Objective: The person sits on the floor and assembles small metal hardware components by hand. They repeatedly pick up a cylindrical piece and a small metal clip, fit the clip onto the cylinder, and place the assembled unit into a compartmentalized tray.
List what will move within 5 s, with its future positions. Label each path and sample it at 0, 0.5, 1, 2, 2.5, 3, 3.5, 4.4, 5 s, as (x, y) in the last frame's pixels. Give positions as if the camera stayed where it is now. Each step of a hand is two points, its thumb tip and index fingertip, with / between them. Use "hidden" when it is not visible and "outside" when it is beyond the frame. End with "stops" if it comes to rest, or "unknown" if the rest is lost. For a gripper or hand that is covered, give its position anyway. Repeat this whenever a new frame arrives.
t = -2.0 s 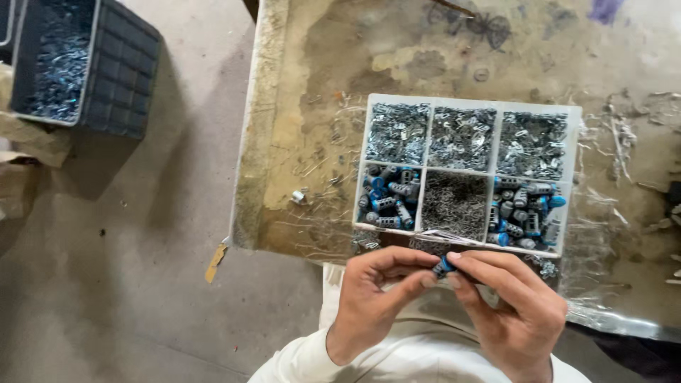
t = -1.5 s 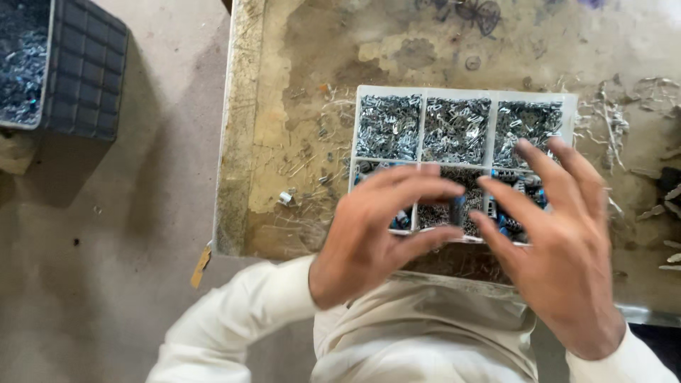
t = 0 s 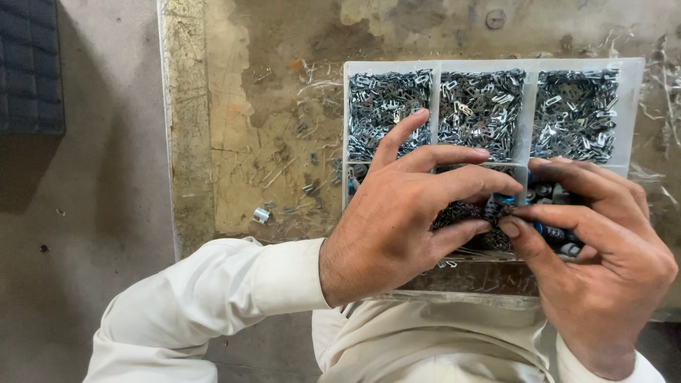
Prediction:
right hand: (506, 222)/(526, 205) (509, 220)/(525, 206) (506, 218)/(519, 202) (509, 228)/(523, 217) (508, 227)/(521, 216) (507, 231)/(521, 217) (508, 231)/(524, 218) (511, 231)/(520, 222) (508, 232)/(519, 223)

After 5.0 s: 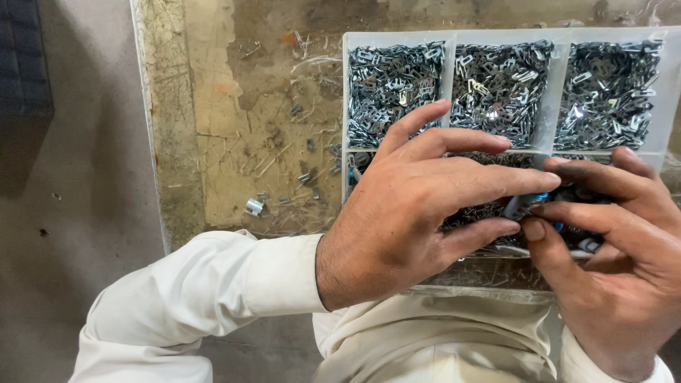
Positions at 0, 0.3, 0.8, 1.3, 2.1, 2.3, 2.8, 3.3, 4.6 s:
left hand: (508, 236)/(552, 181) (510, 237)/(550, 181) (513, 241)/(539, 172) (510, 236)/(557, 180) (508, 246)/(544, 185) (507, 230)/(543, 172) (507, 243)/(542, 182) (508, 255)/(537, 185) (503, 244)/(535, 180)
right hand: (527, 223)/(542, 213) (527, 223)/(543, 212) (534, 223)/(548, 208) (529, 224)/(549, 211) (534, 224)/(549, 220) (522, 225)/(541, 205) (549, 216)/(560, 215) (547, 209)/(561, 216) (530, 214)/(546, 211)

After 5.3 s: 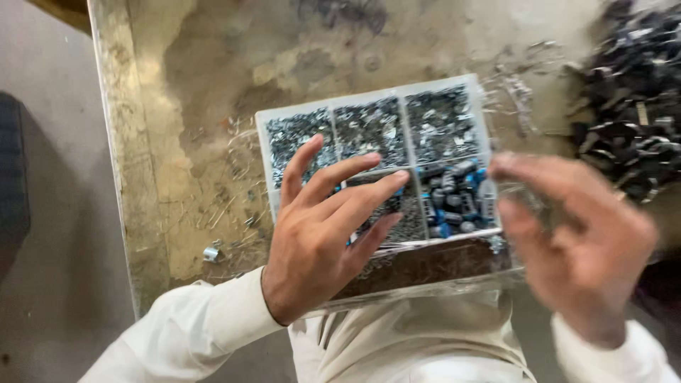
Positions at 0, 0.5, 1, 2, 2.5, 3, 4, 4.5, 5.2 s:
grey lock cylinder with blue cap: (394, 200) (421, 308) (411, 293) (412, 289) (403, 283) (380, 266) (380, 259) (401, 268) (398, 275)
black-headed keys on a ring: hidden outside (581, 7) (491, 102) (469, 125) (471, 134) stops
left hand: (396, 212)/(403, 171) (431, 326)/(414, 283) (417, 316)/(406, 274) (421, 312)/(410, 271) (411, 302)/(400, 262) (391, 286)/(377, 247) (390, 279)/(374, 240) (407, 290)/(394, 248) (403, 295)/(396, 254)
right hand: (516, 181)/(521, 163) outside (593, 18)/outside (478, 115)/(480, 96) (485, 155)/(489, 143) (404, 219)/(391, 198) (427, 233)/(427, 220) (418, 267)/(419, 251) (412, 270)/(412, 258)

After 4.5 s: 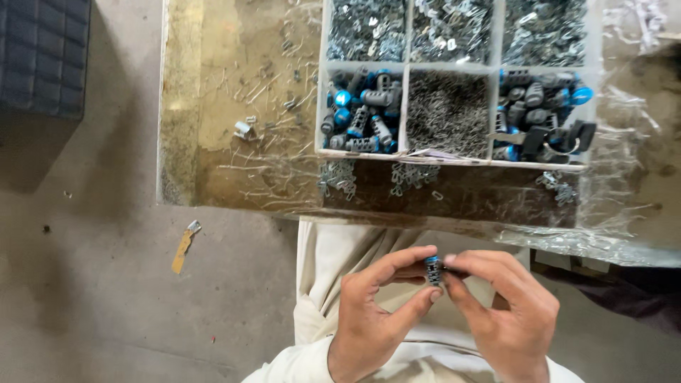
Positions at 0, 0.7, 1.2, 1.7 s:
grey lock cylinder with blue cap: (433, 270) (427, 278) (428, 277) (407, 263)
left hand: (434, 294)/(430, 248) (429, 300)/(432, 253) (426, 300)/(429, 253) (414, 286)/(408, 243)
right hand: (449, 277)/(455, 259) (442, 279)/(446, 264) (445, 278)/(448, 261) (437, 230)/(442, 209)

